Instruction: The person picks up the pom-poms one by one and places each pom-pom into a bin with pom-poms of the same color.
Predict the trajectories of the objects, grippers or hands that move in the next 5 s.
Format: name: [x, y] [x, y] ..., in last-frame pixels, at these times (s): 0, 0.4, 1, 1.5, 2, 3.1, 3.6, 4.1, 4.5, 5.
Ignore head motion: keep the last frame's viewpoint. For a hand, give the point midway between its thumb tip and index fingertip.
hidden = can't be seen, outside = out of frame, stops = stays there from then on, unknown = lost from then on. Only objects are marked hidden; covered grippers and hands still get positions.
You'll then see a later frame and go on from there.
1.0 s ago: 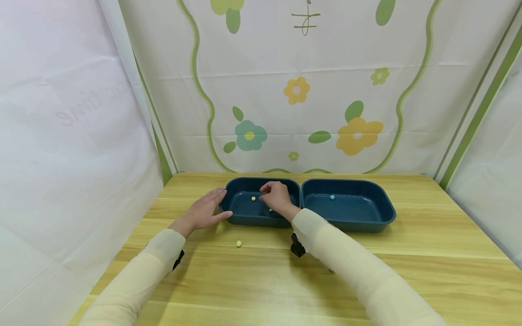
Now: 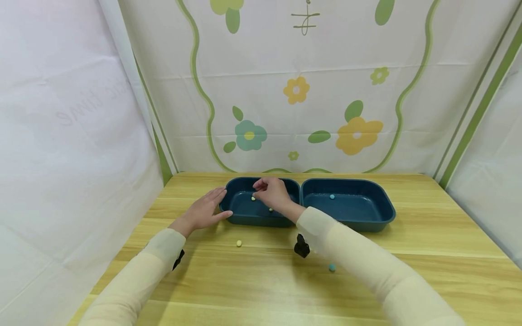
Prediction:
yellow pom-pom: [239, 243] [239, 243] [239, 243] [239, 243] [238, 242] [238, 243] [240, 241] [241, 231] [243, 213] [249, 198]
right hand: [252, 193] [244, 203] [232, 232] [232, 241] [234, 245] [234, 247] [237, 246] [237, 236] [239, 217] [245, 199]

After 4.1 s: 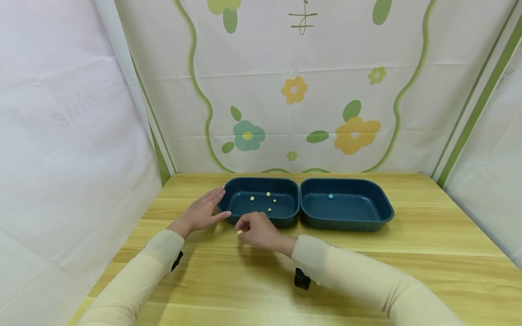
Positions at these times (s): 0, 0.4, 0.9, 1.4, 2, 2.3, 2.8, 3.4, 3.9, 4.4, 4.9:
yellow pom-pom: [240, 232] [242, 214] [247, 198] [255, 189] [260, 191] stops
right hand: [236, 236] [237, 218] [243, 200] [251, 191] [258, 193] [258, 194] [258, 193] [260, 191] [273, 190] [302, 186] [332, 183]

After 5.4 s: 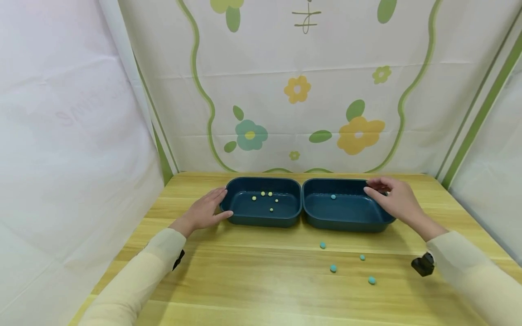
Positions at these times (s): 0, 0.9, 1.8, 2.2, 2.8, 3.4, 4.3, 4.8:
right hand: [368, 188] [389, 209] stops

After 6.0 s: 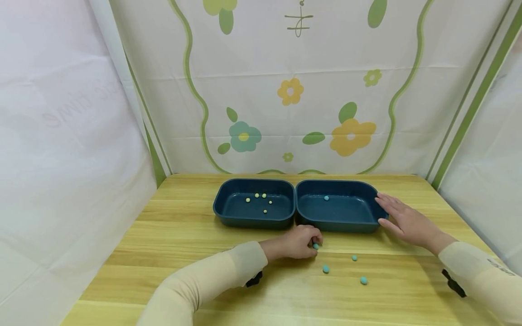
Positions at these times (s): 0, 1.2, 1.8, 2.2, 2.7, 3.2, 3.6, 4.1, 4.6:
teal pom-pom: [316, 246] [321, 243] [330, 225] [327, 210] [324, 200] [323, 201] [315, 207] stops
left hand: [320, 251] [325, 247] [335, 229] [331, 212] [327, 202] [327, 202] [327, 201] [327, 202] [337, 214]

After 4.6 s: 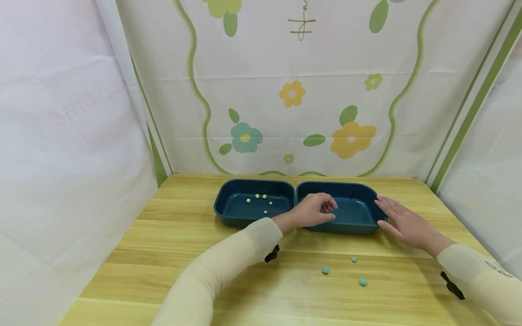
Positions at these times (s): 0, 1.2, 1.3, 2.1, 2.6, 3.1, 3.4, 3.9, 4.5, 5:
teal pom-pom: [325, 271] [325, 271] [325, 271] [325, 269] [326, 269] [326, 269] [328, 265] [334, 242] [334, 210] [331, 203]
left hand: [337, 215] [336, 262] [335, 265] [332, 275] [331, 275] [331, 274] [333, 272] [340, 246] [339, 215] [337, 206]

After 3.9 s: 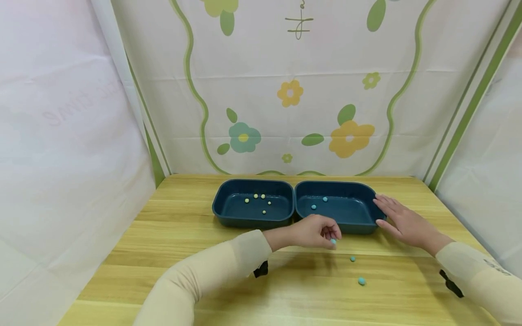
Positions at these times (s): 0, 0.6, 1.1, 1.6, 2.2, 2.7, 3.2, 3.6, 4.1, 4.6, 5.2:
teal pom-pom: [333, 242] [333, 210] [330, 203] [327, 202] [324, 213] stops
left hand: [339, 246] [338, 214] [336, 206] [332, 203] [330, 203] [335, 203] [347, 209] [351, 224] [359, 246] [363, 264] [359, 263]

